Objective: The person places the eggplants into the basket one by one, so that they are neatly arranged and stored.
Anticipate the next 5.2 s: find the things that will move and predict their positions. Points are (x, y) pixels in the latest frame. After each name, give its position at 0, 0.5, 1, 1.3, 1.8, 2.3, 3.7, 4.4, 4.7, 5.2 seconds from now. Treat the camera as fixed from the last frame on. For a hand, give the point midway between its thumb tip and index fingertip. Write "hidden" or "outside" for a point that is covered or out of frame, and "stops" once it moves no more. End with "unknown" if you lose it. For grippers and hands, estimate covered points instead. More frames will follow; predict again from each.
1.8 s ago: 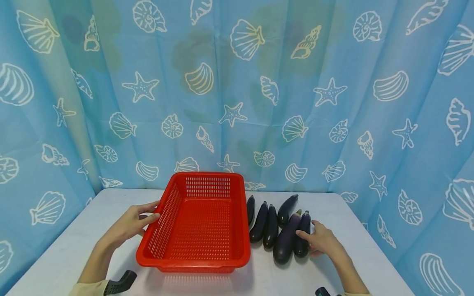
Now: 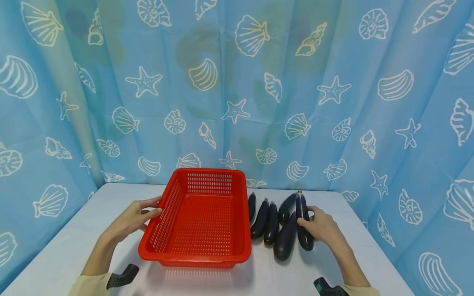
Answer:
slender dark purple eggplant: (304, 223) (285, 208) (255, 201) (238, 204) (218, 215) (210, 225) (197, 243) stops
right hand: (305, 211) (285, 199) (255, 198) (242, 203) (223, 212) (214, 221) (223, 218) (263, 207) (280, 210) (293, 216)

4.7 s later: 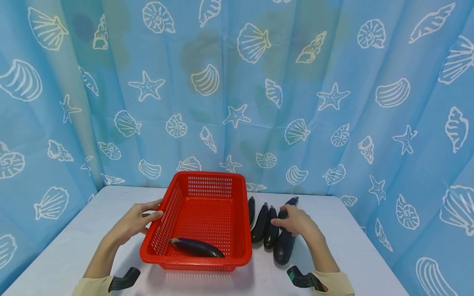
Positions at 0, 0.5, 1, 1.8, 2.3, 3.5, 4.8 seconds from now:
large purple eggplant: (286, 240) (290, 240) (290, 242) (290, 242) (292, 240) (290, 230) (258, 218)
right hand: (280, 214) (293, 219) (293, 223) (292, 228) (294, 227) (291, 216) (258, 209)

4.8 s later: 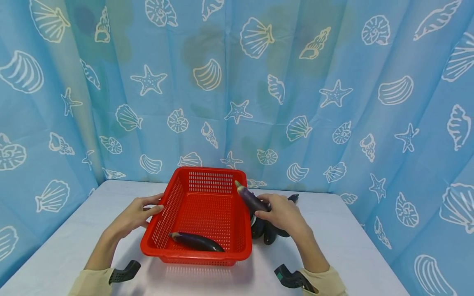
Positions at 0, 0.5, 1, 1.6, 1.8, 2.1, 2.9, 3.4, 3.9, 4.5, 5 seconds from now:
large purple eggplant: (262, 210) (245, 205) (230, 204) (218, 206) (216, 207) (213, 211) (209, 222) (208, 227) stops
right hand: (259, 205) (245, 203) (233, 201) (222, 204) (220, 204) (216, 207) (211, 217) (210, 221) (213, 223) (219, 223) (220, 214)

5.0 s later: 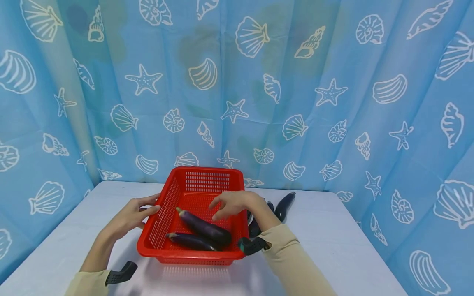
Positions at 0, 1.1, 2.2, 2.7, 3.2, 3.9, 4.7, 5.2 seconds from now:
right hand: (217, 213) (241, 199) (265, 196) (274, 195) (282, 194) (288, 197) (290, 206) (291, 207)

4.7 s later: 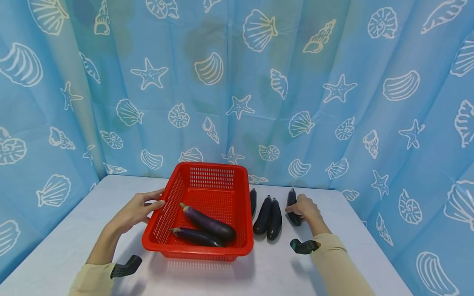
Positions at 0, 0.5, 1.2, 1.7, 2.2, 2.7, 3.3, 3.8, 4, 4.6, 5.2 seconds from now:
small dark eggplant: (293, 208) (294, 209) (294, 211) (296, 211) (295, 206) (287, 197) (271, 189) (251, 187) (242, 188) (227, 192) (217, 197)
right hand: (295, 204) (296, 206) (296, 209) (298, 209) (296, 204) (288, 195) (274, 188) (256, 187) (248, 189) (234, 193) (225, 197)

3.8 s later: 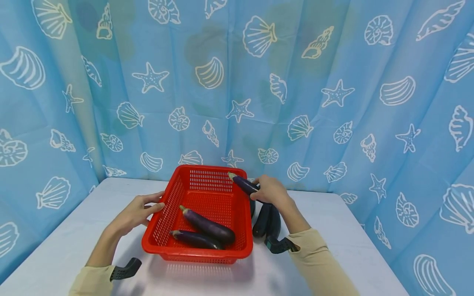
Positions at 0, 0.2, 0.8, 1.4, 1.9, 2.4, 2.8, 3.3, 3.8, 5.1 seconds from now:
small dark eggplant: (250, 189) (242, 190) (227, 194) (217, 199) (215, 206) (214, 213) stops
right hand: (255, 190) (247, 191) (234, 195) (225, 199) (222, 204) (220, 211) (218, 214) (220, 215) (219, 216) (219, 212)

